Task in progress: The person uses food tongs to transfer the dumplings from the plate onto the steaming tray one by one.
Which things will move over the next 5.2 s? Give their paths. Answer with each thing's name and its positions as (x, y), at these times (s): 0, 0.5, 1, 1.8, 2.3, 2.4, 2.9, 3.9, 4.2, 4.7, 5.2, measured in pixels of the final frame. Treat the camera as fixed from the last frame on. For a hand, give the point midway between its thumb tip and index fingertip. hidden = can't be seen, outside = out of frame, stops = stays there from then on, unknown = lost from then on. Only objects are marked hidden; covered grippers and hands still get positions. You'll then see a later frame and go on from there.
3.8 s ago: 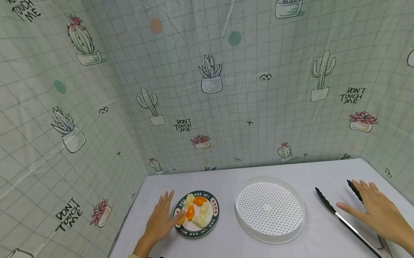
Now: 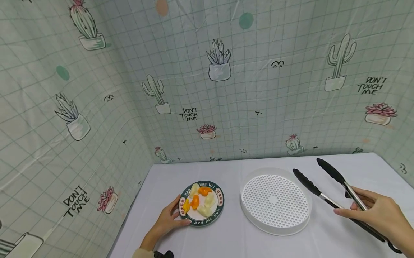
black and steel food tongs: (345, 201) (310, 195) (275, 200) (236, 216) (229, 224) (228, 226) (227, 228) (226, 225) (230, 219) (251, 211) (273, 206)
pale cream dumpling: (204, 211) (204, 211) (204, 211) (204, 211) (204, 211) (204, 211) (204, 211) (205, 209) (207, 201) (223, 190) (243, 183)
right hand: (344, 195) (308, 192) (274, 199) (237, 215) (228, 225) (227, 227) (226, 230) (225, 225) (228, 218) (248, 208) (270, 203)

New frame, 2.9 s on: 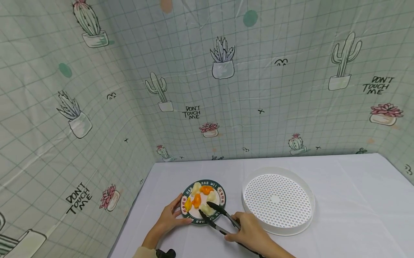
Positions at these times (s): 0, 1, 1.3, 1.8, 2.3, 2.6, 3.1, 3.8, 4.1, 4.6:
black and steel food tongs: (229, 227) (228, 225) (233, 219) (253, 210) (275, 206) (283, 204) (282, 203) (282, 203) (279, 200) (257, 203)
pale cream dumpling: (207, 210) (207, 208) (209, 200) (226, 189) (246, 182) (255, 183) stops
right hand: (228, 229) (227, 224) (231, 217) (250, 208) (273, 203) (280, 202) (279, 201) (280, 201) (277, 198) (255, 201)

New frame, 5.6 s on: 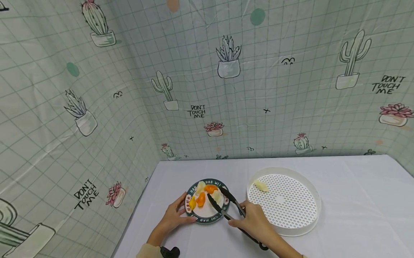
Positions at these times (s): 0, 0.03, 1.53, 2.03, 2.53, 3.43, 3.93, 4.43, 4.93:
black and steel food tongs: (235, 214) (236, 214) (233, 217) (241, 213) (262, 215) (289, 218) (286, 216) (284, 215) (284, 211)
pale cream dumpling: (216, 197) (216, 197) (213, 196) (217, 189) (233, 189) (258, 193) (257, 195) stops
right hand: (235, 213) (235, 213) (231, 215) (239, 210) (261, 212) (286, 215) (282, 213) (282, 211) (284, 207)

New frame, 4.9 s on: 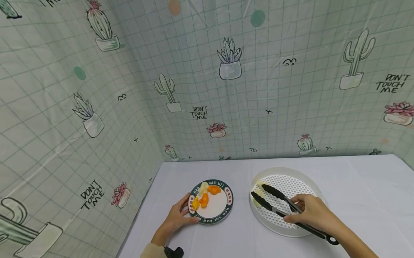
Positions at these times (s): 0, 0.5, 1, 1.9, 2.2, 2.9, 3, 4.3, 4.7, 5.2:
black and steel food tongs: (288, 211) (282, 205) (255, 200) (232, 206) (232, 208) (233, 209) (234, 208) (262, 207) (281, 205) (296, 203)
orange dumpling: (214, 189) (214, 189) (214, 189) (214, 189) (214, 189) (215, 188) (214, 187) (232, 183) (251, 179) (267, 177)
right hand: (287, 207) (280, 202) (253, 199) (231, 206) (231, 207) (231, 207) (231, 206) (259, 204) (278, 202) (293, 199)

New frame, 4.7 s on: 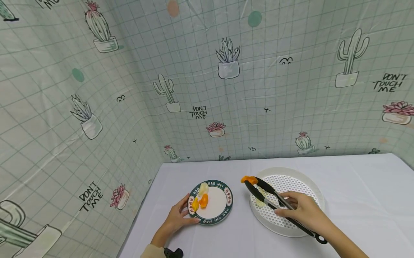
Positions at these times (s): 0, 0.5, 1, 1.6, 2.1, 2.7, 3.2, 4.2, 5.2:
black and steel food tongs: (281, 206) (296, 203) (302, 203) (301, 203) (301, 199) (275, 198) (242, 207) (228, 211) (230, 211)
orange dumpling: (250, 180) (266, 177) (274, 178) stops
right hand: (277, 202) (293, 199) (299, 198) (298, 199) (300, 195) (273, 195) (241, 203) (226, 208) (228, 208)

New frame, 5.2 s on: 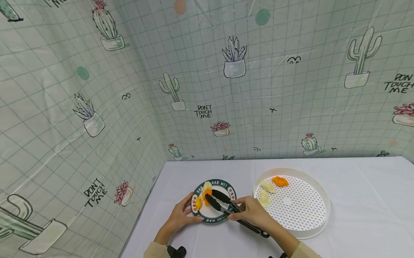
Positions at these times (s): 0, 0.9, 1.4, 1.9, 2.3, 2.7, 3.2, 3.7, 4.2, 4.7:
black and steel food tongs: (233, 211) (255, 212) (277, 215) (299, 217) (310, 218) (317, 218) (317, 216) (318, 214) (303, 204) (266, 204)
orange dumpling: (208, 196) (224, 191) (242, 189) (261, 191) (272, 192) (278, 193) (280, 194) (280, 190) stops
right hand: (231, 208) (252, 208) (273, 208) (294, 210) (305, 210) (312, 210) (311, 209) (313, 206) (299, 198) (262, 200)

